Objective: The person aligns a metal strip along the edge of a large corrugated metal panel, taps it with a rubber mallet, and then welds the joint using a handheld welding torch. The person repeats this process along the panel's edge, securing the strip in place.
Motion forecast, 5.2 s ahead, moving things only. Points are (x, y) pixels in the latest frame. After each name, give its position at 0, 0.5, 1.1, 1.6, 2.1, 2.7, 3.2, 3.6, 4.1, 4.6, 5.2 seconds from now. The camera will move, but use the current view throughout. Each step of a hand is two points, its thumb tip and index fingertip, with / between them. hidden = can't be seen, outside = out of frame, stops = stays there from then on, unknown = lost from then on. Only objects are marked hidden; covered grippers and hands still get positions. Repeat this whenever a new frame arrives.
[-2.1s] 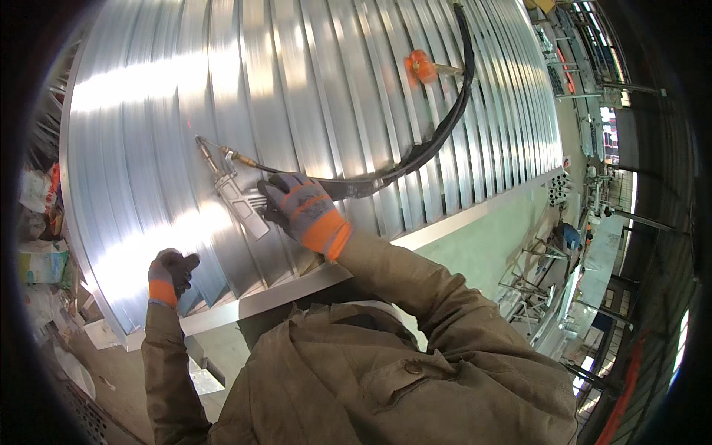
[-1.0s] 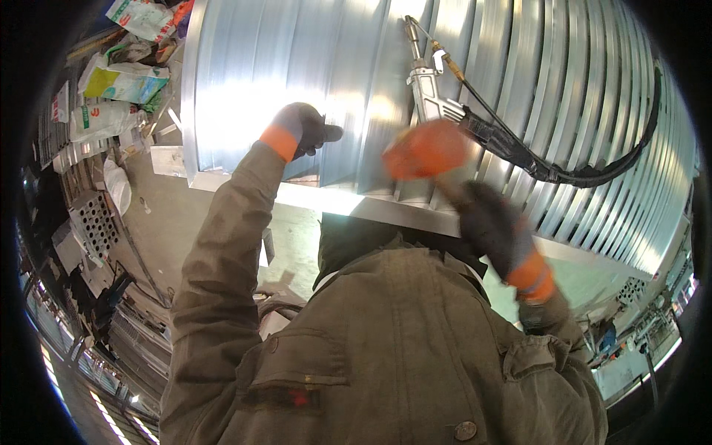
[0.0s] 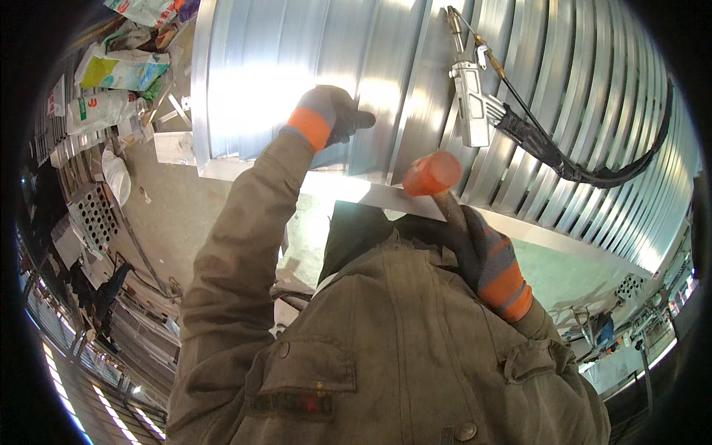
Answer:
silver handheld welding torch with black cable: (475, 103) (475, 103) (475, 103) (475, 103) (471, 103) (495, 212) (448, 162) (436, 162) (432, 158) stops
orange rubber mallet: (439, 188) (592, 119) (615, 80) stops
left hand: (369, 117)/(347, 128) (367, 121)/(340, 128) (341, 121)/(317, 126) (339, 121)/(317, 127) (344, 118)/(325, 131) (351, 108)/(341, 113) (359, 113)/(347, 117) (365, 113)/(349, 115) (368, 113)/(351, 116) (366, 116)/(349, 117) (373, 117)/(354, 119)
right hand: (450, 244)/(457, 209) (577, 153)/(590, 147) (608, 102)/(621, 94) (513, 159)/(517, 127) (490, 133)/(487, 94) (501, 219)/(481, 185) (457, 181)/(437, 158) (449, 176)/(433, 160) (446, 172)/(432, 156) stops

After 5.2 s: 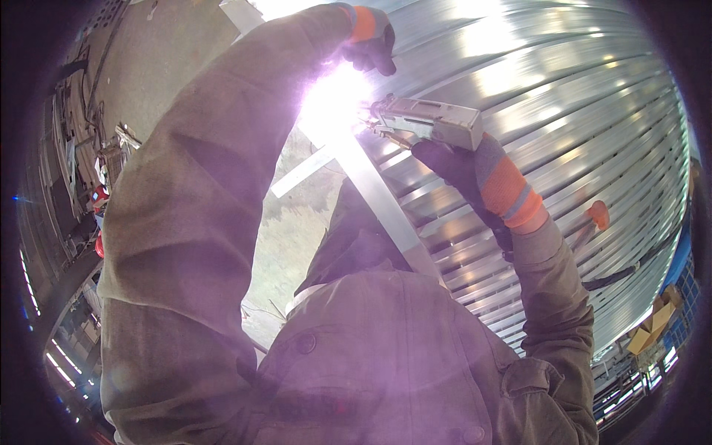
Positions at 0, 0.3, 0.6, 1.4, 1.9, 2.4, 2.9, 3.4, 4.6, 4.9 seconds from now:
silver handheld welding torch with black cable: (432, 123) (434, 123) (434, 124) (427, 121) (423, 114) (477, 203) (469, 181) (460, 173) (448, 175) (450, 174)
left hand: (396, 75)/(380, 64) (394, 74)/(380, 64) (394, 74)/(379, 64) (393, 75)/(379, 66) (390, 72)/(375, 63) (403, 116)/(383, 105) (400, 112)/(380, 101) (401, 112)/(384, 101) (399, 112)/(373, 96) (397, 112)/(373, 96)
right hand: (419, 152)/(420, 138) (422, 148)/(424, 138) (421, 153)/(421, 138) (418, 155)/(421, 145) (428, 151)/(427, 133) (469, 222)/(467, 199) (453, 214)/(451, 192) (447, 200)/(442, 180) (434, 207)/(435, 187) (434, 207)/(433, 182)

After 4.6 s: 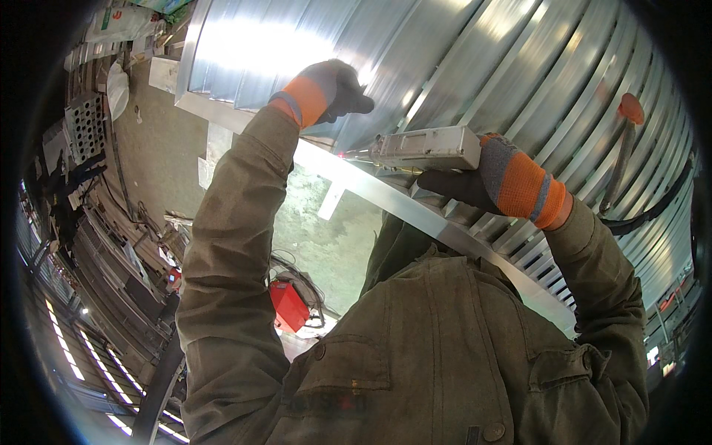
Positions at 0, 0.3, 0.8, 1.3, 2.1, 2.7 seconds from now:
left hand: (372, 105)/(340, 104) (371, 106)/(340, 104) (368, 107)/(343, 104) (363, 103)/(337, 108) (355, 93)/(349, 93) (356, 197)/(350, 185)
right hand: (434, 188)/(432, 165) (432, 189)/(425, 161) (432, 184)/(427, 167) (437, 185)/(432, 164) (435, 178)/(430, 162) (440, 183)/(429, 145)

